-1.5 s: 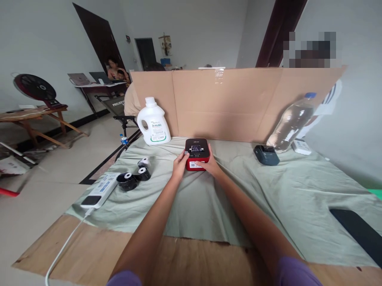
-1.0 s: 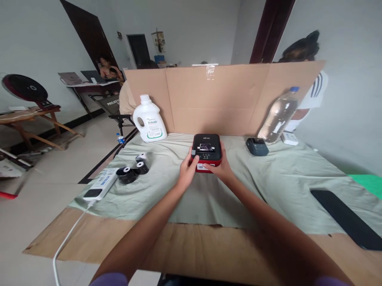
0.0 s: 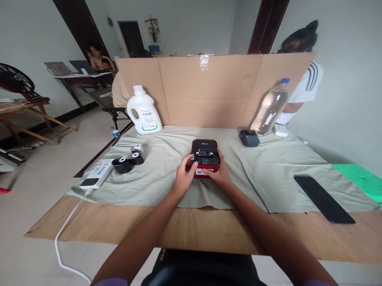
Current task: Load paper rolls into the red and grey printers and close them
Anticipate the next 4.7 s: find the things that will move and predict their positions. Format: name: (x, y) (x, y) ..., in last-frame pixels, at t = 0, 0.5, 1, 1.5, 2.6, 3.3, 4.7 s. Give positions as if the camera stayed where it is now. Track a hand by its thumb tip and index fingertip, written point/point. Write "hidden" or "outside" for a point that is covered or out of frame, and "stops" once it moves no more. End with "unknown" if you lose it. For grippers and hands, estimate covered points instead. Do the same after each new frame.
thin black paper roll: hidden hidden (203, 145) (202, 149) (182, 155) (191, 157) (180, 153)
left hand: (196, 163)/(194, 155) (194, 159)/(193, 162) (191, 161)/(194, 157) (190, 161)/(195, 157) (182, 159)/(182, 152) (190, 165)/(189, 158) (177, 154)/(174, 159)
right hand: (203, 170)/(217, 147) (202, 170)/(220, 147) (220, 150)/(211, 150) (200, 145)/(205, 157) (190, 157)/(189, 158) (193, 160)/(190, 156) (187, 162)/(184, 155)

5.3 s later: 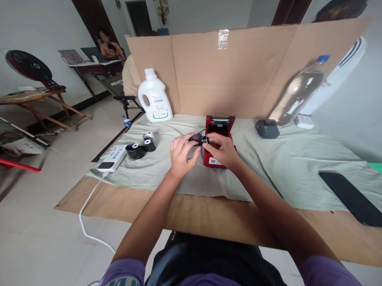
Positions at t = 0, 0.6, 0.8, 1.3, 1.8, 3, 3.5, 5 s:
thin black paper roll: (200, 140) (203, 144) (203, 145) (197, 143) (199, 142) (197, 144) (171, 137) (167, 138)
left hand: (200, 148)/(197, 143) (201, 150)/(203, 139) (202, 149)/(202, 140) (201, 146)/(196, 135) (203, 146)/(198, 133) (199, 149)/(199, 145) (177, 138)/(172, 135) (168, 130)/(163, 126)
right hand: (204, 145)/(203, 142) (203, 148)/(200, 144) (204, 149)/(200, 144) (205, 144)/(209, 150) (205, 143)/(208, 149) (200, 149)/(196, 143) (177, 187)/(175, 169) (178, 188)/(176, 170)

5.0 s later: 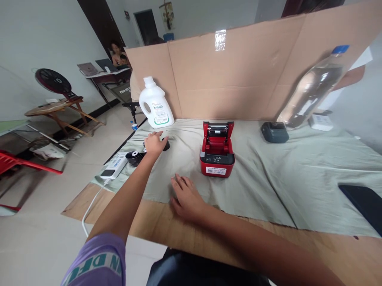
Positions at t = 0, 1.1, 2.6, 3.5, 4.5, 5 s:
white paper roll with black printed end: (149, 144) (151, 123) (210, 160) (213, 159) (205, 143) (212, 147)
left hand: (167, 137)/(163, 132) (151, 125)/(147, 123) (209, 167)/(205, 151) (220, 168)/(208, 154) (201, 136)/(200, 144) (214, 134)/(208, 146)
right hand: (173, 199)/(172, 179) (173, 198)/(171, 180) (227, 150)/(218, 137) (224, 141)/(222, 135) (232, 137)/(226, 133) (224, 145)/(216, 140)

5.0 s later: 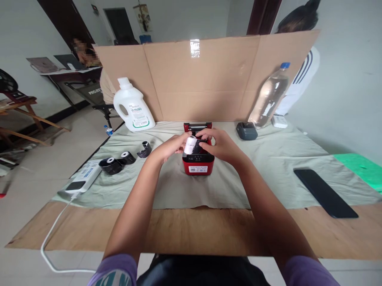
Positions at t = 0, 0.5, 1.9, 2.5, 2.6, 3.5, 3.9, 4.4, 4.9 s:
left hand: (194, 133)/(189, 145) (196, 138)/(188, 148) (200, 152)/(186, 156) (195, 149)/(192, 154) (195, 149)/(192, 154) (191, 150)/(192, 155) (194, 146)/(195, 155) (193, 144)/(195, 144) (192, 148)/(197, 151)
right hand: (203, 143)/(196, 139) (201, 143)/(196, 137) (201, 142)/(200, 138) (199, 146)/(198, 144) (200, 146)/(199, 144) (216, 131)/(212, 130) (215, 131)/(211, 128) (209, 123)/(207, 125) (211, 139)/(208, 133)

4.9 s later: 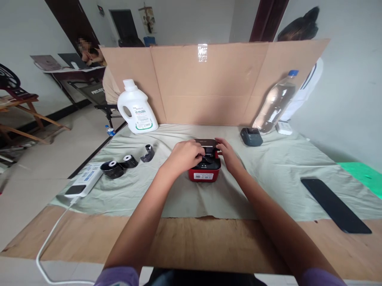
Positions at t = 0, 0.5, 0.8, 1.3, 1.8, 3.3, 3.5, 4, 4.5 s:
left hand: (198, 155)/(203, 158) (196, 157)/(201, 158) (196, 156)/(200, 158) (195, 152)/(200, 148) (192, 157)/(199, 145) (192, 157)/(197, 141) (193, 157)/(192, 139) (203, 158)/(202, 158) (203, 156)/(204, 160)
right hand: (217, 145)/(214, 139) (217, 148)/(215, 140) (217, 149)/(215, 140) (216, 155)/(214, 142) stops

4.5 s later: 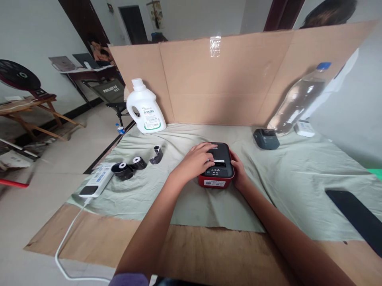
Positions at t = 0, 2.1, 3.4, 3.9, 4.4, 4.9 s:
red and black printer: (215, 165) (154, 133) (152, 137) stops
small grey printer: (266, 139) (266, 139) (232, 161) (229, 167) stops
left hand: (215, 163)/(215, 166) (141, 126)/(141, 120) (230, 221)/(234, 201) (234, 213)/(235, 208) (224, 167)/(218, 162) (224, 165)/(218, 163)
right hand: (230, 160)/(226, 149) (180, 140)/(183, 129) (226, 169)/(242, 163) (220, 174)/(241, 166) (221, 175)/(240, 162) (220, 175)/(238, 162)

